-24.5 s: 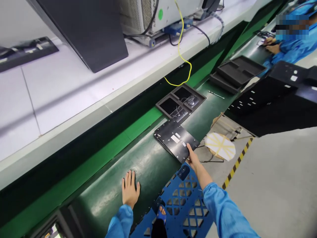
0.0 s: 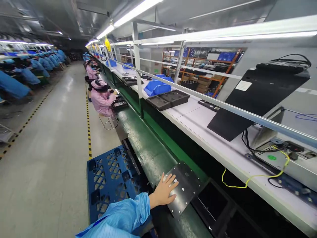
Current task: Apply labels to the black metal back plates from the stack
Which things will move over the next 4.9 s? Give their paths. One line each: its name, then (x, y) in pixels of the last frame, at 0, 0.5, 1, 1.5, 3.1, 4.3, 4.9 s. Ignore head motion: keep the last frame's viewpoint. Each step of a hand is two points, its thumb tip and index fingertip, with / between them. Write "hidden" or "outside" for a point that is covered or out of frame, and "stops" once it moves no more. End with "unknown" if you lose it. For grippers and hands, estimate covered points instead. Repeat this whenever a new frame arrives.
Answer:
black metal back plate: (182, 188) (182, 188) (182, 188) (182, 188) outside outside outside
left hand: (176, 200)/(179, 184) (177, 219)/(177, 204) (177, 216)/(179, 208) (178, 223)/(180, 214) outside outside outside

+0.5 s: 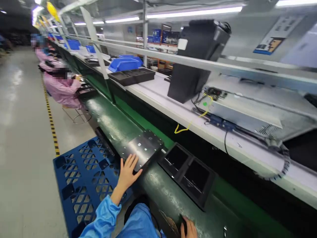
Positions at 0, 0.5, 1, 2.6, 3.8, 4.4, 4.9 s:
black metal back plate: (142, 149) (142, 149) (142, 149) (180, 235) (182, 230) (173, 214) (169, 206)
thin metal pry tool: (225, 233) (225, 233) (225, 233) (225, 233) (225, 233) outside outside
left hand: (140, 167)/(140, 155) (141, 166)/(141, 158) (141, 170)/(142, 163) (161, 237)/outside outside/(184, 236) (163, 231)/(175, 225) (162, 227)/(172, 220)

